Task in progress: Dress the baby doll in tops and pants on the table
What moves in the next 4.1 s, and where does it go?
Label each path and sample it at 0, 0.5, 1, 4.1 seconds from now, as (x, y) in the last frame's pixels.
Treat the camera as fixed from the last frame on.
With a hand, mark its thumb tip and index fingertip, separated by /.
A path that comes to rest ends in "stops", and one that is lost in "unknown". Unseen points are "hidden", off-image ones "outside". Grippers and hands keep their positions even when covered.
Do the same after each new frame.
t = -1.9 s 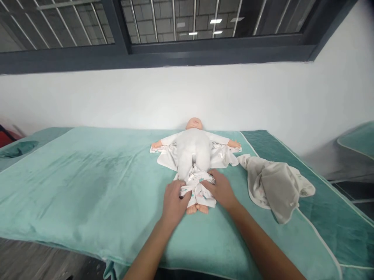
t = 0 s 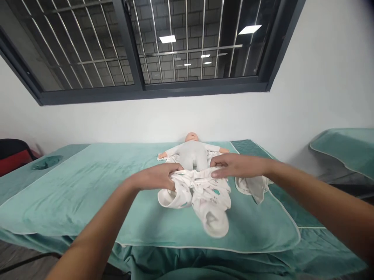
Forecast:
white pants with teal print: (198, 194) (195, 168) (200, 172) (168, 187)
left hand: (177, 190)/(185, 182) (182, 145)/(185, 141) (179, 145)/(166, 148) (152, 163)/(150, 165)
right hand: (212, 177)/(219, 177) (197, 140)/(207, 137) (218, 139)/(232, 138) unknown

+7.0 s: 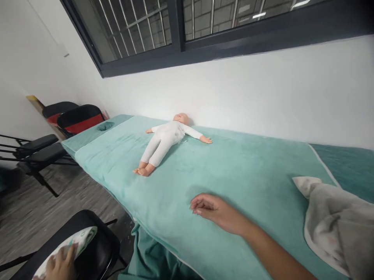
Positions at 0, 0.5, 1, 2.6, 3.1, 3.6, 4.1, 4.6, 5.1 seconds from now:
cream patterned baby top: (342, 226) (342, 226) hidden (229, 161) (229, 156) (228, 157) (212, 152) (213, 154) (216, 155)
cream patterned baby pants: hidden hidden hidden (262, 191) (275, 183) (275, 193) (247, 170) (255, 168) (249, 160)
right hand: (196, 211)/(190, 207) (227, 186)/(220, 178) unknown

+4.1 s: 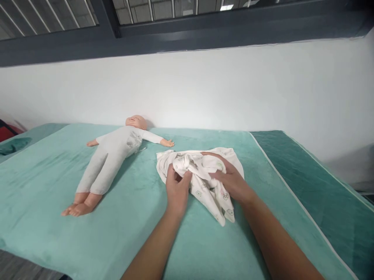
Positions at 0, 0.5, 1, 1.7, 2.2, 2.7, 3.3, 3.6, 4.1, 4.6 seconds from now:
cream patterned baby top: (169, 166) (172, 168) (177, 167) (185, 166) (199, 165) (199, 165) (199, 165) (199, 165) (198, 165) (208, 218)
cream patterned baby pants: (207, 183) (215, 176) (209, 168) (231, 159) (259, 154) (274, 162) (295, 173) (287, 165) (284, 165) (351, 228)
left hand: (190, 170)/(185, 163) (207, 179)/(196, 163) (202, 180)/(200, 174) (203, 178)/(199, 172) (207, 188)/(213, 182) (206, 186)/(212, 183) (206, 186)/(212, 184) (207, 185)/(212, 184) (206, 182)/(208, 181) (214, 159)/(210, 167)
right hand: (207, 172)/(201, 156) (207, 164)/(210, 155) (206, 168)/(205, 156) (223, 162)/(227, 152) (256, 161)/(260, 155) unknown

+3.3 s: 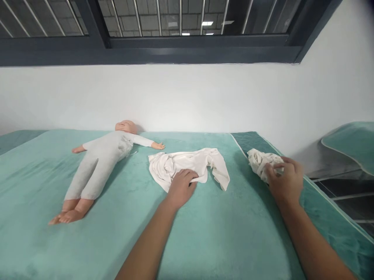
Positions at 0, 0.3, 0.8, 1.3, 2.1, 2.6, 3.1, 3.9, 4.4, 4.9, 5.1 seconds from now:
cream patterned baby top: (188, 164) (188, 164) (187, 163) (196, 199) (193, 202) (178, 170) (183, 198) (194, 208) (199, 168) (201, 210) (192, 188)
cream patterned baby pants: (263, 164) (258, 159) (255, 158) (265, 168) stops
left hand: (195, 182)/(200, 179) (196, 181)/(200, 179) (195, 177)/(196, 177) (196, 151)/(194, 158) (179, 157)/(176, 157) (104, 125)/(112, 117) (264, 220)/(271, 229) (186, 161)/(185, 159) (127, 148)/(136, 139) (145, 166)/(145, 165) (152, 165)/(153, 158)
right hand: (268, 165)/(272, 166) (252, 160)/(258, 152) (249, 161)/(257, 151) (192, 182)/(193, 161) (191, 170)/(196, 157) (232, 150)/(236, 160) (159, 267)/(153, 268) (202, 161)/(198, 158) (270, 157)/(249, 149) unknown

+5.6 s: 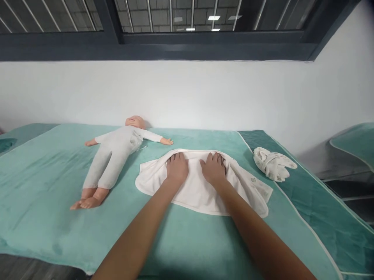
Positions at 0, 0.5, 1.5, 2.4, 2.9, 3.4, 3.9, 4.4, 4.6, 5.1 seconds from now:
cream patterned baby top: (199, 183) (198, 166) (197, 164) (197, 165) (199, 167) (195, 168) (197, 169) stops
left hand: (186, 160)/(183, 155) (187, 151)/(181, 143) (188, 151)/(180, 146) (181, 184)/(180, 188) (182, 185)/(180, 190) (180, 184)/(179, 190) (150, 167)/(149, 165) (144, 159)/(147, 150) (143, 158)/(147, 147) (161, 157)/(163, 158)
right hand: (203, 160)/(211, 154) (202, 149)/(207, 141) (203, 151)/(206, 145) (221, 189)/(224, 191) (223, 186)/(232, 193) (207, 172)/(211, 177) (181, 159)/(186, 152) stops

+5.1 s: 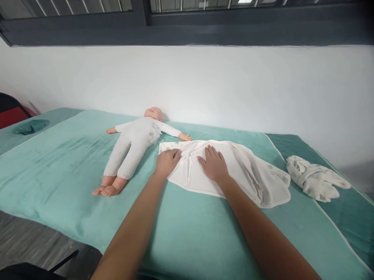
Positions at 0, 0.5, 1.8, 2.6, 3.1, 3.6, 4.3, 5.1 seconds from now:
cream patterned baby top: (220, 170) (220, 171) (230, 169) (229, 170) (231, 170) (231, 170) stops
left hand: (179, 152)/(181, 154) (182, 155)/(183, 151) (213, 189)/(213, 189) (186, 161)/(188, 159) (216, 190)/(217, 182) (220, 195)/(219, 190) (188, 175)/(189, 175) (185, 173)/(185, 171)
right hand: (200, 157)/(206, 148) (202, 156)/(208, 148) (212, 153)/(211, 154) (219, 150)/(220, 150) (223, 151)/(222, 155) (220, 153)/(221, 152) (208, 147)/(201, 146) (199, 147)/(197, 147)

